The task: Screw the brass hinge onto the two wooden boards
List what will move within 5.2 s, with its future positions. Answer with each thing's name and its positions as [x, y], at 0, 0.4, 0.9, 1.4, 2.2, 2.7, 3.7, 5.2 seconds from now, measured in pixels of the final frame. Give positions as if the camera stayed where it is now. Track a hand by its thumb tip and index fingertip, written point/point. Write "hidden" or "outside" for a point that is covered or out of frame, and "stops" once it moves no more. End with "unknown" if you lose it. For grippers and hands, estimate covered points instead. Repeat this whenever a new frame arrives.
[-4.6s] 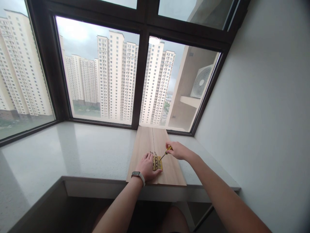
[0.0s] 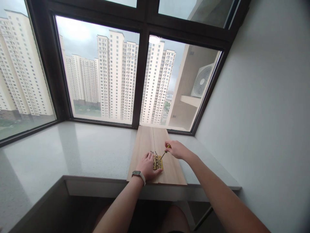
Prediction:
right hand: [166, 150]/[167, 149] [168, 150]/[168, 147] [166, 144]/[172, 147] [167, 150]/[168, 148] [166, 142]/[173, 148] [168, 150]/[168, 148] [167, 147]/[170, 147] [166, 151]/[167, 150]

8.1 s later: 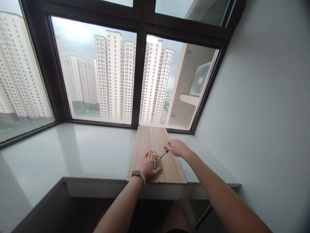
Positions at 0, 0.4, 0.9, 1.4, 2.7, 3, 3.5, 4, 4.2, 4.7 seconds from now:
right hand: [164, 147]/[170, 148] [166, 149]/[165, 146] [165, 143]/[172, 148] [168, 150]/[167, 149] [169, 151]/[166, 148] [165, 146]/[169, 147] [167, 149]/[168, 148] [164, 146]/[169, 147] [166, 143]/[171, 148] [168, 150]/[167, 148]

